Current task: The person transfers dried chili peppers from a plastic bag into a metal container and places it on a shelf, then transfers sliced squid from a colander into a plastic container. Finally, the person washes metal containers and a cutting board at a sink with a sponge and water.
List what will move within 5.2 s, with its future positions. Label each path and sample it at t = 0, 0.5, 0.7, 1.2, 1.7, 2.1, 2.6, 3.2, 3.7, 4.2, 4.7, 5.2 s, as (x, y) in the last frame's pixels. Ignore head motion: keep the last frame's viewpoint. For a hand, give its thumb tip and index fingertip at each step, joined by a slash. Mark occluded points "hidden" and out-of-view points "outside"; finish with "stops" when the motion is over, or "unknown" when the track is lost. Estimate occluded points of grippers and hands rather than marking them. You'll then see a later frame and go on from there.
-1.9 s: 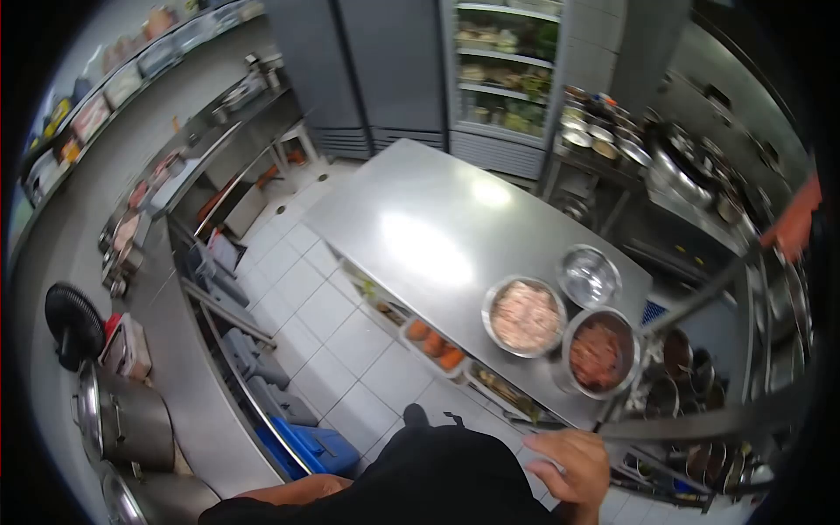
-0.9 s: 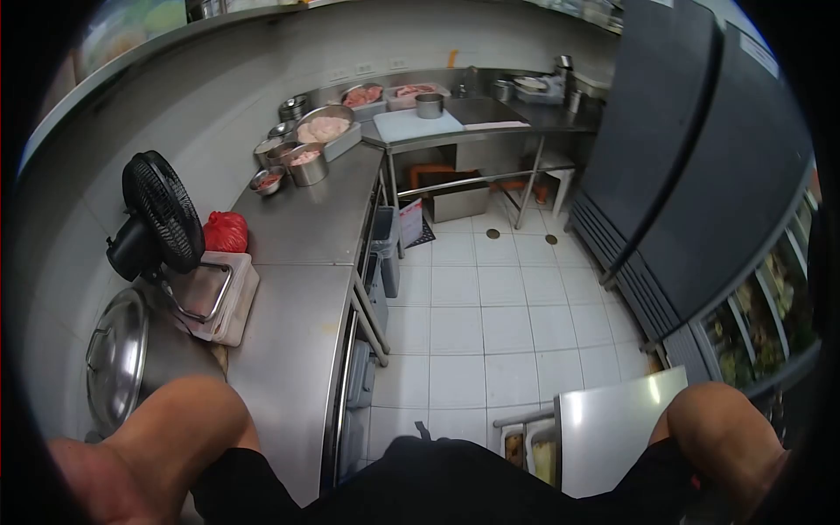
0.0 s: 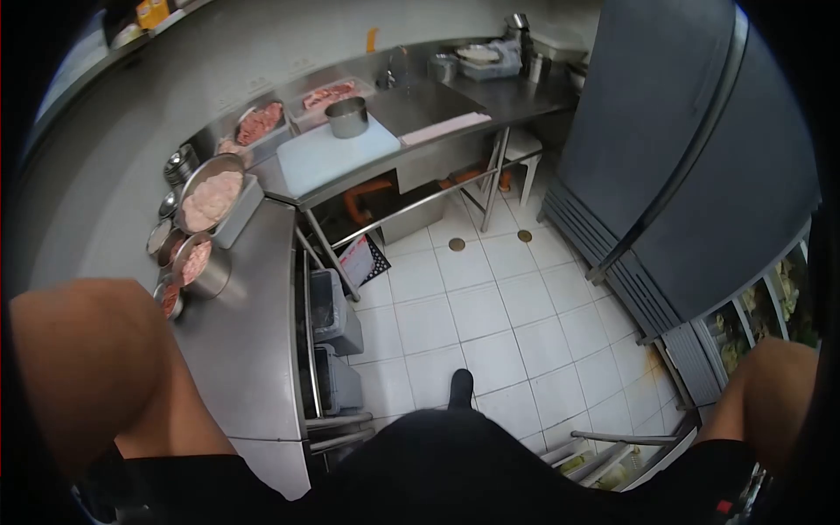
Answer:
clear plastic container: (562, 39) (562, 39) (562, 39) (562, 39) (562, 39) (560, 31) (566, 29) (531, 27) (496, 60) (449, 59) (453, 41) (462, 96)

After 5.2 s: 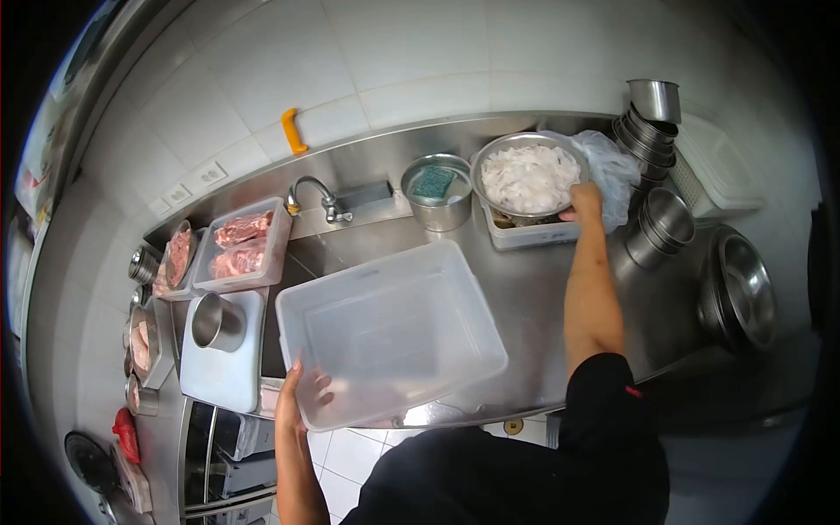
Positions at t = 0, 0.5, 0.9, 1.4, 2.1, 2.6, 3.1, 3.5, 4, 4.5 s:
clear plastic container: (390, 335) (483, 324) (505, 325) (521, 325) (532, 329) stops
steel colander: (529, 177) (560, 176) (522, 300) (529, 294) (554, 235) (528, 212) (528, 222) (528, 223) (521, 224) (528, 237)
sliced white squid: (529, 179) (559, 174) (518, 302) (517, 307) (527, 328) (515, 334) (514, 339) (515, 340) (513, 342) (512, 350)
left hand: (295, 363)/(306, 358) (386, 311)/(403, 317) (427, 306)/(437, 316) (448, 318)/(438, 314) (493, 236)/(527, 200) (462, 221)/(465, 182) (463, 227)/(470, 184) (461, 227)/(463, 192) (457, 239)/(466, 195) (460, 250)/(471, 204)
right hand: (572, 186)/(572, 185) (637, 165)/(639, 150) (556, 269)/(540, 254) (561, 281)/(541, 268) (614, 243)/(610, 215) (478, 244)/(489, 232) (513, 246)/(528, 211) (513, 242)/(520, 209) (504, 289)/(506, 261) (515, 282)/(520, 255)

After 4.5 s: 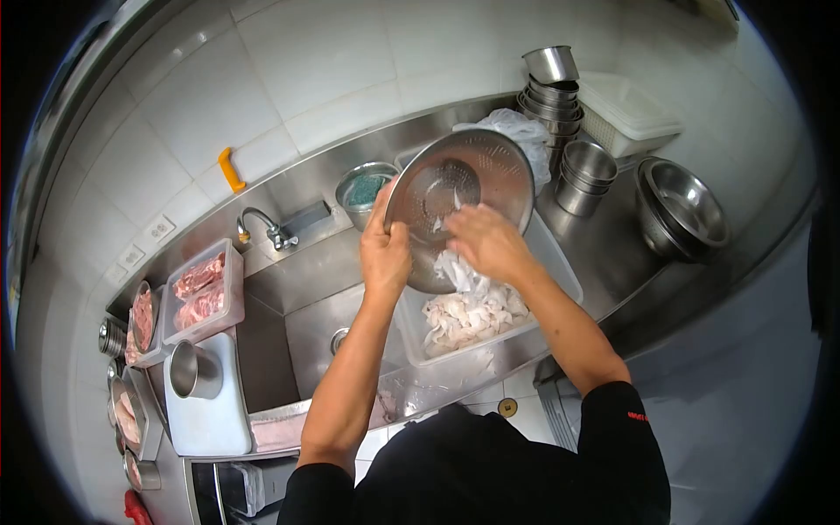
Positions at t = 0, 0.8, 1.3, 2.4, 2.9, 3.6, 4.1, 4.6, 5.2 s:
steel colander: (458, 207) (466, 207) (467, 212) (478, 207) (481, 202) (439, 193) (322, 278) (323, 333) (322, 348)
left hand: (397, 226)/(397, 184) (408, 227)/(410, 179) (410, 231)/(412, 182) (414, 222)/(410, 175) (413, 225)/(421, 177) (374, 219)/(371, 177) (280, 297)/(286, 290) (311, 341)/(306, 339) (278, 246)/(286, 253)
right hand: (455, 245)/(453, 221) (448, 229)/(452, 225) (450, 223)/(455, 222) (466, 220)/(468, 217) (460, 261)/(460, 258) (501, 257)/(486, 242) (496, 279)/(498, 278) (491, 322)/(491, 320) (317, 310)/(324, 309)

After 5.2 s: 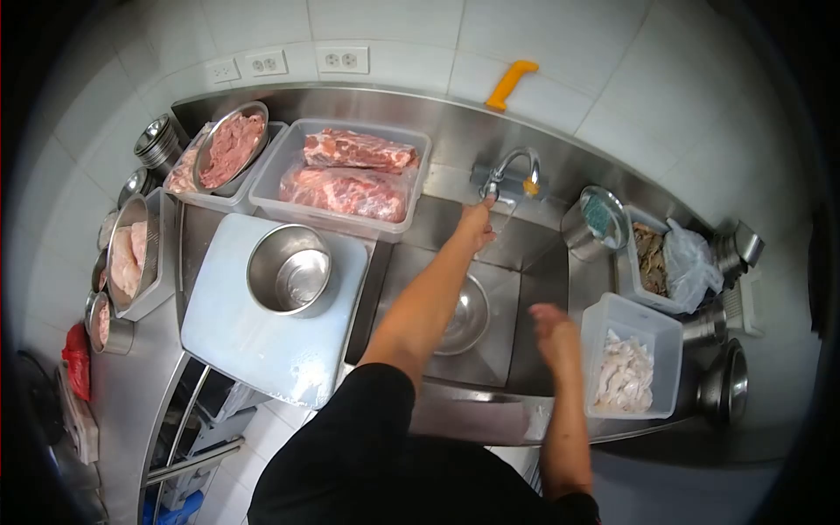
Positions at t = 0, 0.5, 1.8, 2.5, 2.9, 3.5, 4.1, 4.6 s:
wide steel pot: (291, 270) (291, 270) (476, 284) (479, 283) (474, 282) (468, 280) (458, 301) (462, 295)
left hand: (492, 197)/(478, 202) (470, 223)/(464, 211) (266, 373)/(223, 369) (272, 303)/(239, 282) (371, 289)/(349, 254) (445, 263)/(446, 269) (496, 258)/(477, 264) (481, 287)/(478, 278)
right hand: (538, 315)/(535, 314) (490, 248)/(486, 251) (480, 303)/(487, 295) (485, 305)/(492, 298) (479, 303)/(485, 299) (484, 311)/(482, 304) (509, 285)/(504, 286) (521, 315)/(522, 299)

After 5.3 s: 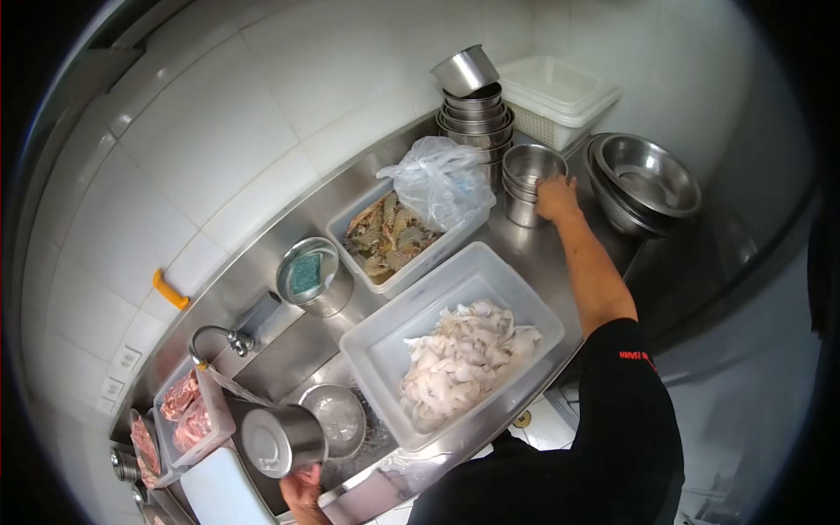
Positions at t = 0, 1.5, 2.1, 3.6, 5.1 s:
wide steel pot: (282, 440) (523, 202) (375, 238) (515, 207) (508, 220)
small steel pot: (465, 71) (465, 71) (462, 77) (605, 90) (520, 173)
short stack of steel pots: (532, 184) (553, 168) (525, 175) (586, 105) (509, 202)
left hand: (280, 461)/(288, 447) (514, 230)/(514, 221) (373, 264)/(370, 254) (506, 235)/(513, 231) (278, 477)/(278, 470)
right hand: (543, 203)/(543, 186) (554, 201)/(555, 189) (452, 69)/(456, 60) (579, 134)/(594, 110) (503, 166)/(495, 152)

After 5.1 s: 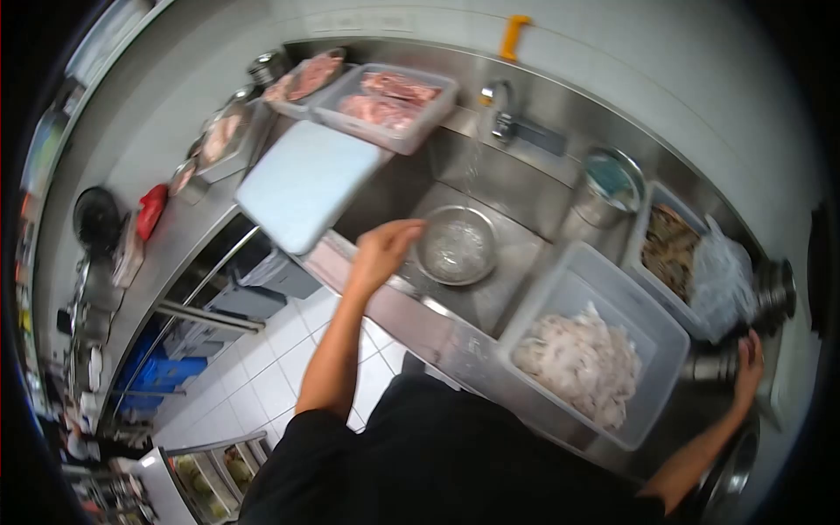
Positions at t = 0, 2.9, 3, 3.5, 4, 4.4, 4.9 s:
clear plastic container: (593, 346) (375, 253) (312, 234) (166, 273) (151, 243) stops
sliced white squid: (580, 362) (367, 279) (310, 249) (178, 276) (152, 238) stops
left hand: (416, 230)/(419, 225) (286, 245)/(309, 214) (251, 251)/(264, 222) (152, 309)/(154, 310) (197, 220)/(198, 211) (263, 169)/(258, 167) (262, 156)/(258, 166)
right hand: (744, 345)/(751, 333) (449, 351)/(489, 346) (360, 293)/(395, 279) (277, 233)/(289, 219) (310, 266)/(332, 257) (323, 249)/(337, 240) (313, 208)/(345, 213)

